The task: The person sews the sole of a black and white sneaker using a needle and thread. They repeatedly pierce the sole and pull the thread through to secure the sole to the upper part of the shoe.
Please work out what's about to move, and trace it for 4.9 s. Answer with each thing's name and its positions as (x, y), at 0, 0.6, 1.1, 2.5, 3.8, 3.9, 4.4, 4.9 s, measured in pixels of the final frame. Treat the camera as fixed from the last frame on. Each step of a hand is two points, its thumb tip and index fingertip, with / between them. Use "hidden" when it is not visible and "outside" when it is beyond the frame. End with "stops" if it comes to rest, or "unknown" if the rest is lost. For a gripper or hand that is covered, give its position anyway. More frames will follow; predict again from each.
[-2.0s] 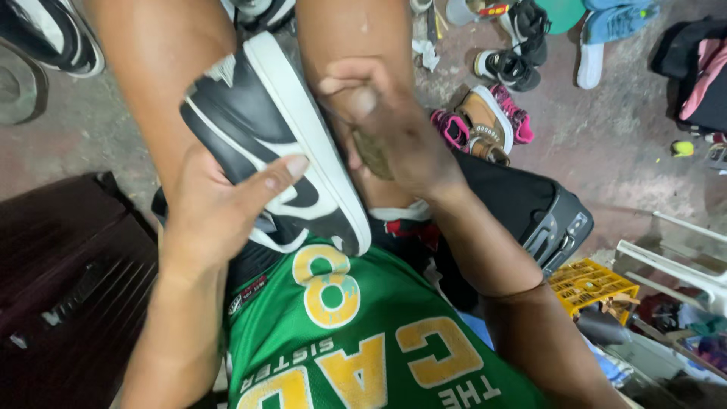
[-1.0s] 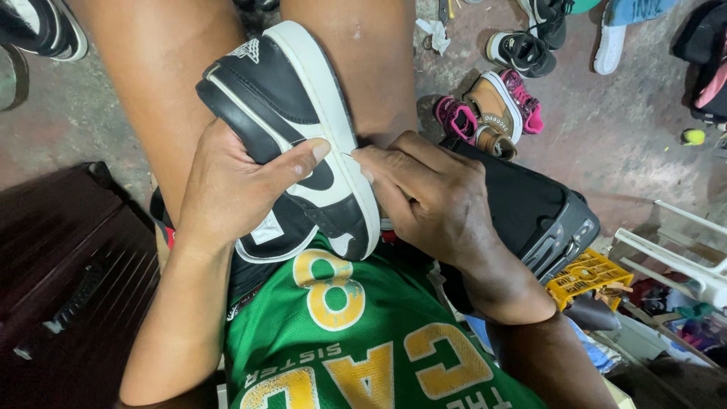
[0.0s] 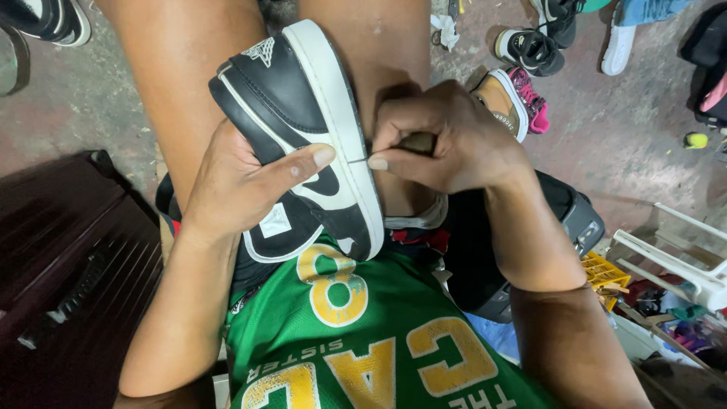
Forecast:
black and white sneaker: (300, 136) (312, 136) (294, 148) (289, 134) (310, 197) (317, 192) (328, 189) (275, 151)
wooden-handled stitching awl: (407, 145) (406, 148) (401, 176) (383, 151) (438, 194) (445, 199) (447, 176) (402, 147)
left hand: (325, 154)/(322, 131) (336, 155)/(336, 123) (315, 160)/(310, 135) (317, 149)/(314, 121) (340, 234)/(338, 214) (346, 221)/(344, 204) (380, 217)/(374, 194) (337, 202)/(308, 202)
right hand: (378, 161)/(395, 150) (387, 158)/(400, 164) (375, 173)/(381, 150) (355, 162)/(378, 160) (417, 180)/(363, 42) (423, 165)/(372, 50) (460, 126)/(370, 57) (373, 139)/(396, 64)

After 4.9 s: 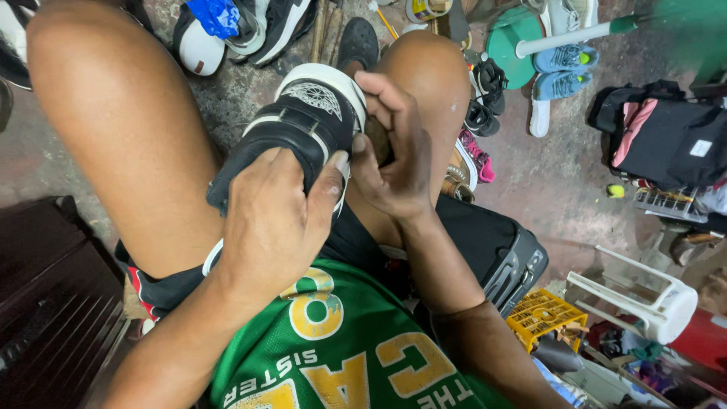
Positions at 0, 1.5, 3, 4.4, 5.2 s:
black and white sneaker: (293, 134) (295, 132) (402, 185) (370, 179) (374, 193)
wooden-handled stitching awl: (376, 139) hidden (512, 188) (480, 150) (477, 160)
left hand: (336, 163)/(315, 167) (198, 86)/(239, 45) (431, 190)/(423, 146) (422, 172)/(418, 163) (427, 183)/(425, 170)
right hand: (357, 134)/(371, 86) (377, 156)/(355, 148) (499, 176)/(510, 143) (468, 147)/(454, 160) (463, 159)/(450, 170)

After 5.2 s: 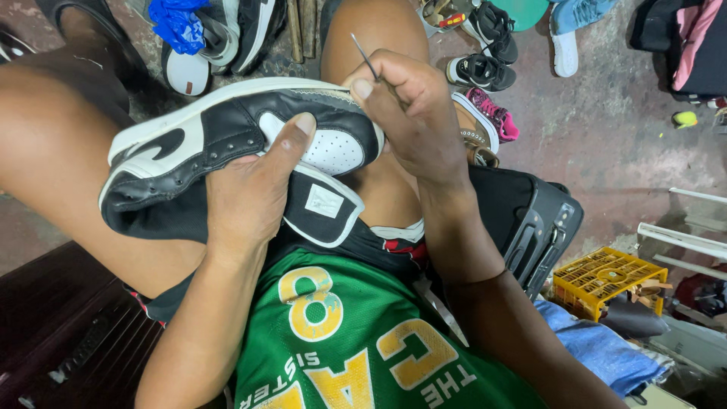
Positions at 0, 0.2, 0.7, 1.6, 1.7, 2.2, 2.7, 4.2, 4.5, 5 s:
black and white sneaker: (241, 150) (204, 130) (144, 126) (74, 147) (64, 146) (120, 144) (163, 132) (203, 137) (228, 149) (234, 155)
wooden-handled stitching awl: (381, 80) (381, 127) (369, 155) (337, 155) (334, 155) (320, 156) (339, 168) (341, 171) (364, 168) (346, 107)
length of white thread: hidden hidden hidden hidden hidden hidden hidden hidden (326, 177) (302, 141)
left hand: (306, 124)/(306, 108) (271, 125)/(263, 100) (264, 159)/(238, 115) (243, 169)/(237, 148) (248, 167)/(242, 148) (232, 185)/(232, 164) (262, 177)/(257, 152) (305, 198)/(287, 174) (317, 217)/(297, 189) (318, 220)/(300, 210)
right hand: (358, 82)/(352, 103) (342, 129)/(342, 113) (345, 147)/(343, 132) (305, 172)/(278, 155) (300, 172)/(275, 154) (299, 174)/(309, 173) (315, 194)/(340, 179) (308, 184)/(320, 166) (341, 172)/(347, 178) (286, 51)/(297, 73)

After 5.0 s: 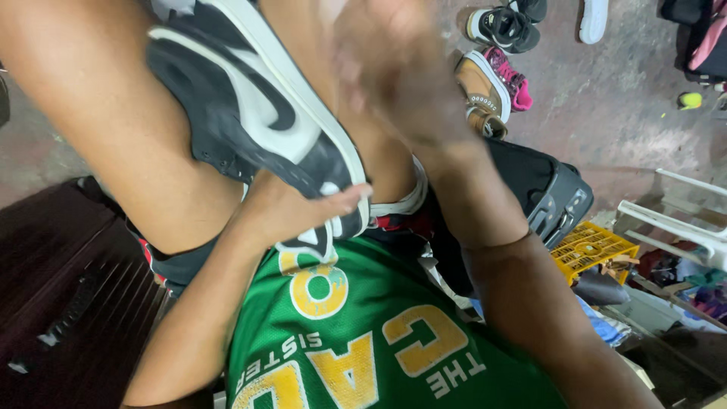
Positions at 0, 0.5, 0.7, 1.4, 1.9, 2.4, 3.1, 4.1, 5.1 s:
black and white sneaker: (267, 119) (214, 98) (225, 115) (238, 112) (190, 123) (162, 119) (163, 105) (163, 112) (202, 122)
wooden-handled stitching awl: (423, 79) outside (370, 106) (354, 115) (340, 122) (305, 160) (314, 159) (306, 126) (299, 154)
length of white thread: (350, 108) (321, 62) (307, 99) (292, 62) (277, 25) (423, 33) stops
left hand: (360, 202)/(337, 187) (289, 183)/(284, 122) (278, 146)/(268, 117) (290, 153)/(289, 136) (229, 170)/(234, 125) (217, 160)/(214, 121) (194, 114)/(189, 75) (200, 166)/(189, 110) (229, 169)/(241, 132)
right hand: outside/(368, 28) outside (339, 113)/(354, 85) unknown

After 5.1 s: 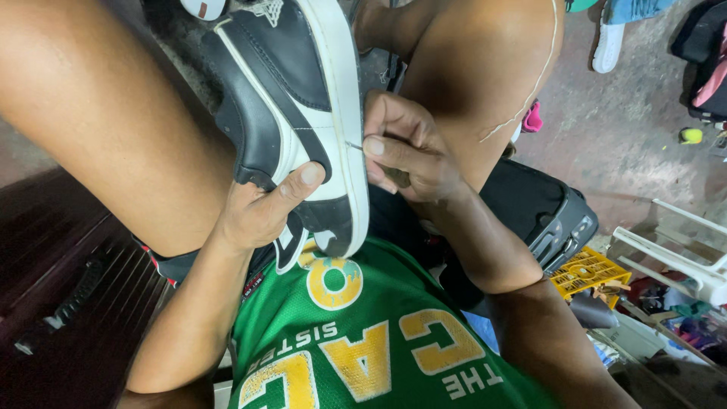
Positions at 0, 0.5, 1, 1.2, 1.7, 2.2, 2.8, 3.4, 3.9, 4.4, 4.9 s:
black and white sneaker: (295, 127) (309, 131) (306, 126) (317, 131) (318, 129) (297, 127) (300, 125) (306, 129) (308, 127) (299, 127) (298, 122)
wooden-handled stitching awl: (386, 166) (389, 149) (388, 144) (393, 163) (386, 149) (419, 168) (357, 142) (389, 143) (415, 161) (357, 144) (355, 140)
left hand: (316, 173)/(326, 139) (364, 200)/(368, 157) (352, 189)/(348, 136) (355, 191)/(345, 139) (356, 188)/(347, 124) (335, 193)/(321, 136) (347, 192)/(335, 153) (346, 198)/(336, 138) (348, 193)/(339, 143) (348, 194)/(336, 154) (349, 189)/(336, 149)
right hand: (373, 142)/(373, 149) (368, 146)/(382, 139) (359, 149)/(378, 137) (354, 175)/(386, 156) (363, 167)/(388, 144) (392, 157)/(385, 141) (378, 153)/(369, 137) (376, 151)/(385, 159) (393, 169)/(396, 143) (389, 157)/(368, 137) (388, 152)/(367, 132)

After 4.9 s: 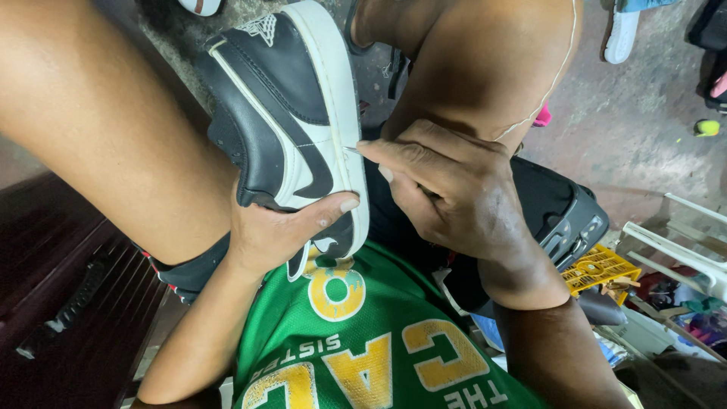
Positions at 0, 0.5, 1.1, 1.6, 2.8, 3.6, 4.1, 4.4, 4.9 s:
black and white sneaker: (291, 127) (307, 137) (297, 140) (311, 141) (319, 133) (327, 113) (316, 135) (315, 129) (312, 123)
wooden-handled stitching awl: (354, 149) (423, 155) (404, 152) (403, 167) (407, 164) (440, 152) (413, 192) (410, 182) (462, 154)
left hand: (349, 202)/(334, 157) (357, 203)/(345, 164) (340, 208)/(333, 133) (342, 206)/(343, 145) (367, 210)/(366, 164) (379, 194)/(370, 134) (364, 211)/(354, 154) (363, 204)/(360, 159) (357, 197)/(348, 131)
right hand: (392, 162)/(368, 140) (395, 153)/(383, 142) (373, 159)/(382, 154) (398, 125)/(387, 160) (389, 166)/(391, 170) (402, 145)/(424, 127) (374, 178)/(382, 166) (378, 162)/(395, 154) (414, 154)/(431, 125)

